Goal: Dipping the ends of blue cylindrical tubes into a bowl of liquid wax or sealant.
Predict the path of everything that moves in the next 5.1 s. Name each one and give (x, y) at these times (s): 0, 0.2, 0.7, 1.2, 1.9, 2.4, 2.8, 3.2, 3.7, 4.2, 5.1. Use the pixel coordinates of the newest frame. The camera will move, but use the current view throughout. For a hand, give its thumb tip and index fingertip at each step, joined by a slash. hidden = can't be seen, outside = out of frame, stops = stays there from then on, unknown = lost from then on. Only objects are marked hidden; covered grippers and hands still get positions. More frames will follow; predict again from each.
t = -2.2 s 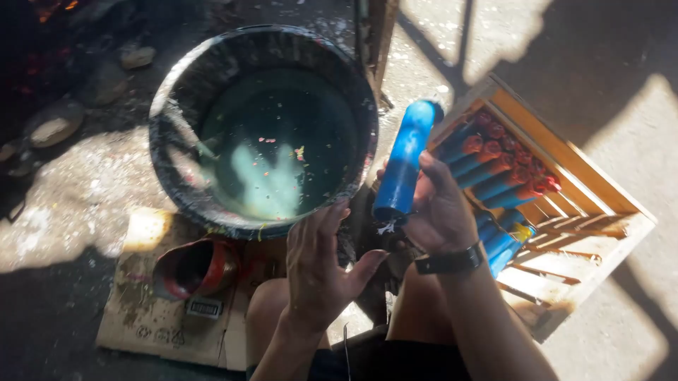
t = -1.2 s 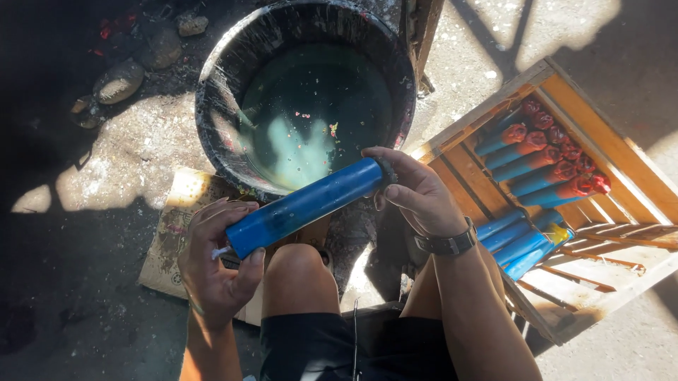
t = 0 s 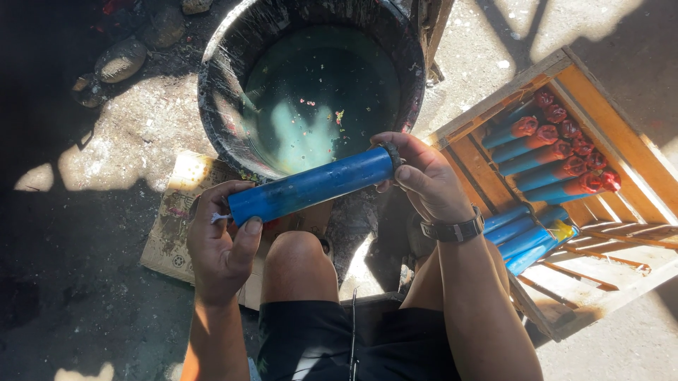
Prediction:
blue cylindrical candle: (312, 186) (314, 188) (341, 185) (349, 173) (346, 174) (338, 182) (287, 181) (177, 205) (206, 205) (200, 206) (178, 211)
left hand: (248, 223)/(235, 190) (271, 225)/(251, 192) (354, 196)/(331, 165) (352, 199)/(344, 196) (348, 196)/(339, 200) (358, 195)/(324, 164) (294, 188)/(263, 166) (174, 200)/(149, 197) (208, 203)/(188, 205) (201, 205)/(178, 214) (162, 211)/(144, 209)
right hand: (399, 169)/(380, 137) (394, 159)/(372, 136) (333, 199)/(333, 156) (337, 195)/(337, 158) (338, 194)/(335, 158) (332, 192)/(329, 152) (336, 185)/(348, 128) (351, 167)/(358, 135) (339, 170)/(342, 143) (345, 171)/(350, 147) (353, 172)/(363, 146)

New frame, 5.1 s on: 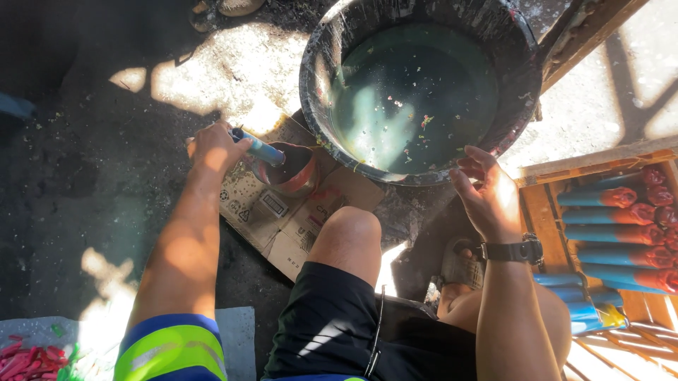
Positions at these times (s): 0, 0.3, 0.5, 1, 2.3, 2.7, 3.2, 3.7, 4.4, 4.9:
blue cylindrical candle: (258, 148) (258, 147) (259, 149) (255, 148) (383, 127) (391, 137) (375, 109) (276, 120) (281, 156) (259, 147)
left hand: (248, 142)/(231, 134) (247, 141)/(231, 133) (246, 143)/(230, 136) (244, 144)/(228, 136) (378, 125)/(370, 109) (389, 136)/(379, 123) (368, 106)/(357, 88) (269, 117)/(249, 103) (282, 159)/(267, 152) (248, 143)/(235, 134)
right hand: (452, 171)/(469, 151) (454, 170)/(470, 150) (454, 172)/(470, 151) (452, 172)/(469, 151) (473, 158)/(487, 135) (468, 152)/(483, 131) (471, 153)/(486, 135) (464, 158)/(480, 140) (448, 156)/(467, 143) (455, 155)/(473, 141)

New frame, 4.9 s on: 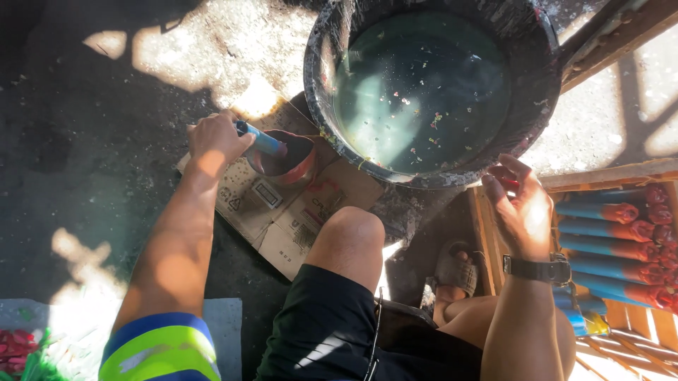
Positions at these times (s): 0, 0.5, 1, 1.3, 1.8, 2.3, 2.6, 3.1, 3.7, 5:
blue cylindrical candle: (262, 140) (255, 138) (248, 132) (288, 117) (400, 128) (398, 129) (385, 116) (318, 109) (273, 149) (229, 159)
left hand: (250, 135)/(235, 123) (240, 136)/(225, 124) (231, 124)/(215, 110) (275, 109)/(258, 91) (396, 125)/(387, 106) (394, 127)/(383, 115) (372, 106)/(356, 100) (297, 104)/(279, 96) (272, 147)/(249, 135) (199, 164)/(194, 168)
right hand: (489, 175)/(507, 159) (498, 179)/(515, 161) (501, 178)/(518, 159) (503, 180)/(520, 159) (509, 171)/(527, 150) (513, 165)/(528, 142) (511, 169)/(528, 148) (511, 179)/(527, 160) (491, 177)/(501, 159) (505, 182)/(520, 166)

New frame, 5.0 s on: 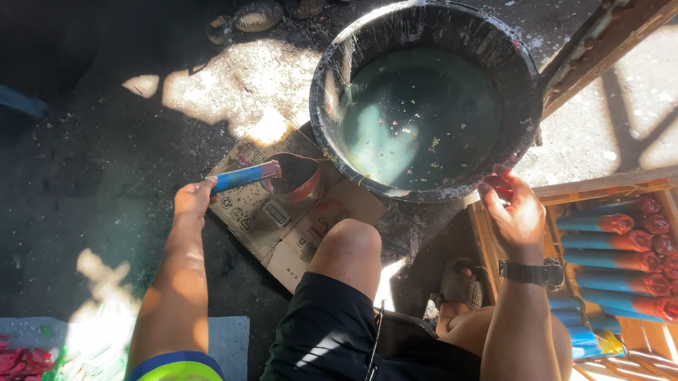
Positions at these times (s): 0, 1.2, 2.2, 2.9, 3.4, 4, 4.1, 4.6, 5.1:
blue cylindrical candle: (242, 177) (395, 151) (294, 136) (285, 164) (265, 154) (259, 150) (258, 148) (285, 129) (389, 136)
left hand: (215, 181)/(210, 185) (391, 153)/(385, 137) (282, 131)/(268, 118) (288, 164)/(267, 154) (258, 149)/(238, 140) (251, 145)/(231, 139) (249, 144)/(230, 139) (275, 122)/(256, 109) (380, 130)/(371, 120)
right hand: (483, 183)/(497, 169) (490, 163)/(505, 143) (485, 169)/(497, 153) (463, 176)/(476, 162) (467, 174)/(477, 159) (475, 178)/(486, 162) (476, 178)/(487, 162) (486, 176)/(494, 158) (491, 165)/(508, 146)

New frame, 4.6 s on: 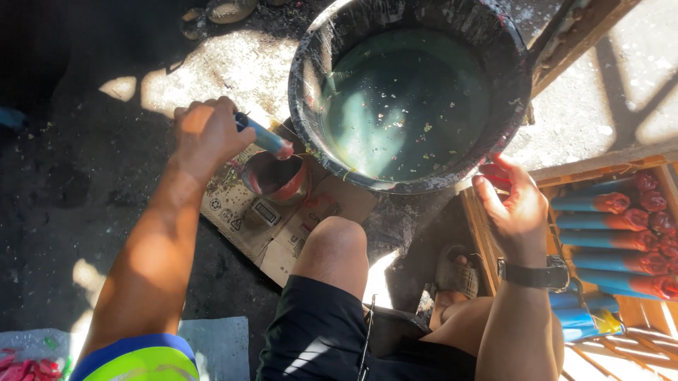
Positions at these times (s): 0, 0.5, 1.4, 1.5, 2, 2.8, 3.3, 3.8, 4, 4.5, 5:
blue cylindrical candle: (264, 137) (376, 134) (331, 110) (302, 111) (262, 163) (253, 149) (242, 138) (359, 122) (377, 133) (379, 135) (462, 122)
left hand: (252, 130)/(231, 117) (367, 127)/(357, 116) (318, 108)/(305, 92) (288, 111)/(271, 96) (254, 159)/(235, 147) (240, 146)/(226, 137) (225, 129)/(212, 117) (350, 116)/(337, 99) (371, 126)/(360, 115) (375, 130)/(364, 117) (446, 137)/(451, 108)
right hand: (481, 178)/(489, 157) (486, 166)/(504, 144) (479, 163)/(493, 140) (477, 163)/(490, 142) (463, 164)/(473, 147) (465, 161)/(472, 145) (471, 167)/(484, 149) (481, 163)/(497, 142) (486, 153)/(501, 134) (486, 152)/(503, 131) (466, 142)/(429, 143)

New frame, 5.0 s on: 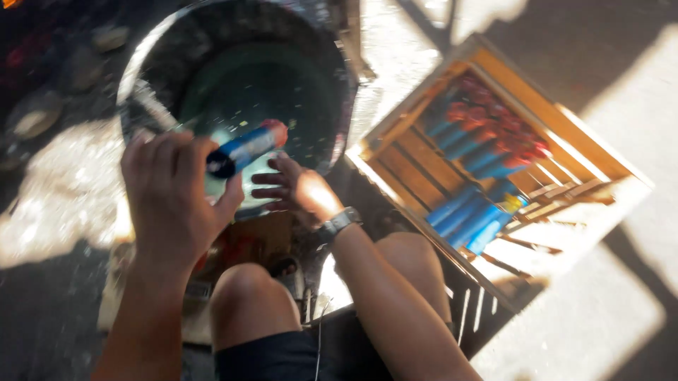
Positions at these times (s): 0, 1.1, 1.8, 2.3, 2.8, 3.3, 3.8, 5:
blue cylindrical candle: (247, 147) (452, 133) (428, 123) stops
blue cylindrical candle: hidden (485, 213) (485, 213) (485, 213) (485, 213) (485, 213) (480, 220) (340, 212)
left hand: (235, 172)/(211, 149) (294, 188)/(282, 173) (299, 187)/(293, 172) (300, 189)/(294, 175) (302, 191)/(295, 178) (302, 192)/(295, 178) (303, 193)/(295, 180) (351, 253)/(338, 243)
right hand: (280, 153)/(264, 164) (432, 131)/(443, 126) (418, 121)/(429, 120) (419, 126)/(433, 120) (423, 139)/(434, 136) (505, 187)/(511, 196) (479, 199)/(499, 215) (339, 230)/(367, 203)

